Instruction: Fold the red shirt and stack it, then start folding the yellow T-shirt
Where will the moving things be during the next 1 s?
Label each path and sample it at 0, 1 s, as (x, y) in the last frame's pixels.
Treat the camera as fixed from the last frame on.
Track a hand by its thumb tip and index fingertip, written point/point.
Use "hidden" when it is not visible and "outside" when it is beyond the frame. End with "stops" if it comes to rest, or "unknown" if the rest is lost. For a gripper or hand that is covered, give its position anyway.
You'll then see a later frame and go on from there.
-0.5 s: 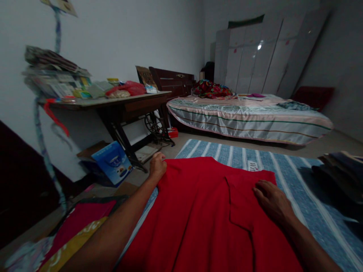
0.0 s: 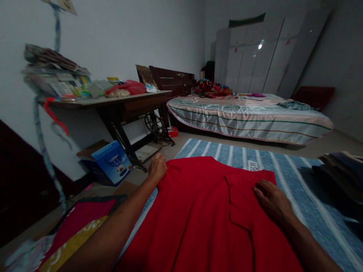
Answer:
left hand: (163, 163)/(167, 162) (197, 181)/(191, 170)

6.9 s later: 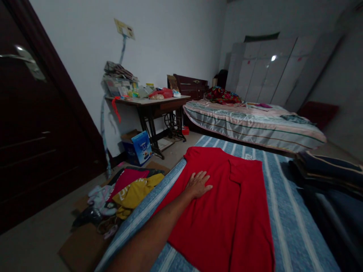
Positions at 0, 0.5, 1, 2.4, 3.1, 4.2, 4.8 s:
red shirt: (218, 200) (218, 200) (214, 187) (216, 179) (213, 177) stops
left hand: (213, 187)/(210, 177) (210, 183)/(209, 176) (229, 161)/(228, 159) (232, 152)/(232, 154) (240, 153)/(239, 153) (260, 156)/(259, 156) (251, 160)/(253, 160)

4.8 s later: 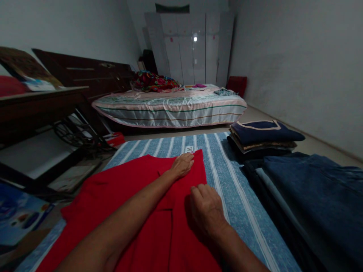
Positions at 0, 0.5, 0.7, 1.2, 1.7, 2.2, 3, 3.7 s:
red shirt: (145, 218) (151, 252) stops
left hand: (193, 162)/(195, 160) (194, 162)/(196, 160) (205, 169)/(205, 161) (210, 165)/(208, 157) (211, 175)/(207, 165) outside/(203, 262) unknown
right hand: (194, 197)/(192, 199) (198, 194)/(197, 196) (198, 194)/(199, 196) (198, 194)/(202, 193) (199, 194)/(203, 191) (199, 198)/(206, 197) (188, 252)/(194, 220) outside/(186, 249)

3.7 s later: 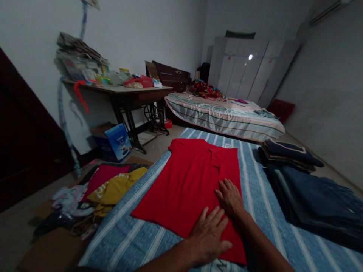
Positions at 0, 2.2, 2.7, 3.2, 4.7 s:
red shirt: (196, 187) (205, 182) (205, 181) (209, 175) (207, 176)
right hand: (217, 190)/(220, 182) (209, 144)/(210, 145) (211, 143)/(212, 145) (216, 147)/(218, 148) (217, 147)/(219, 149)

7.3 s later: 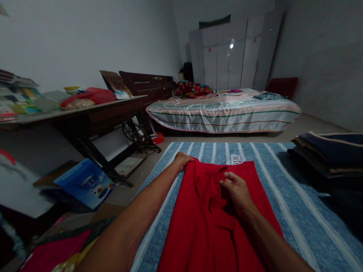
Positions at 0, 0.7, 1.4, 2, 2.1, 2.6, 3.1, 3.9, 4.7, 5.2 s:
red shirt: (218, 218) (219, 217) (219, 217) (217, 214) (215, 214) (218, 211) (217, 209) (218, 209) (222, 214) (221, 214)
left hand: (194, 160)/(191, 160) (195, 160)/(197, 159) (200, 172)/(203, 175) unknown
right hand: (218, 182)/(222, 180) (218, 182)/(221, 181) (217, 183)/(220, 181) (222, 180)/(221, 175) (227, 178)/(225, 172) (247, 163)/(250, 167) (241, 160)/(246, 163) (242, 158)/(243, 158) (253, 159)/(255, 158) (233, 160)/(234, 162)

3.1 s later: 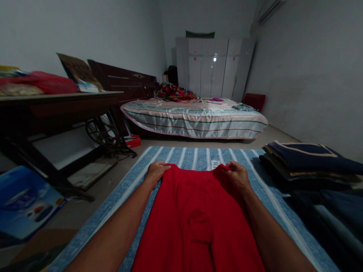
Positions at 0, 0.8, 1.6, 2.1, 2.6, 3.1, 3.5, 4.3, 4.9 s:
red shirt: (197, 223) (198, 223) (202, 228) (201, 228) (201, 229) (202, 229) (203, 234) (201, 231) outside
left hand: (171, 167)/(168, 166) (172, 166)/(169, 166) (171, 165)/(168, 162) (175, 178)/(175, 173) (179, 183)/(176, 173) (179, 184)/(177, 175) (183, 184)/(178, 173) (188, 195)/(182, 183) outside
right hand: (222, 168)/(226, 171) (223, 166)/(224, 166) (232, 167)/(234, 165) (214, 168)/(215, 170) (205, 182)/(209, 184) (210, 181)/(212, 184) (200, 185)/(200, 185) (204, 190)/(201, 192) outside

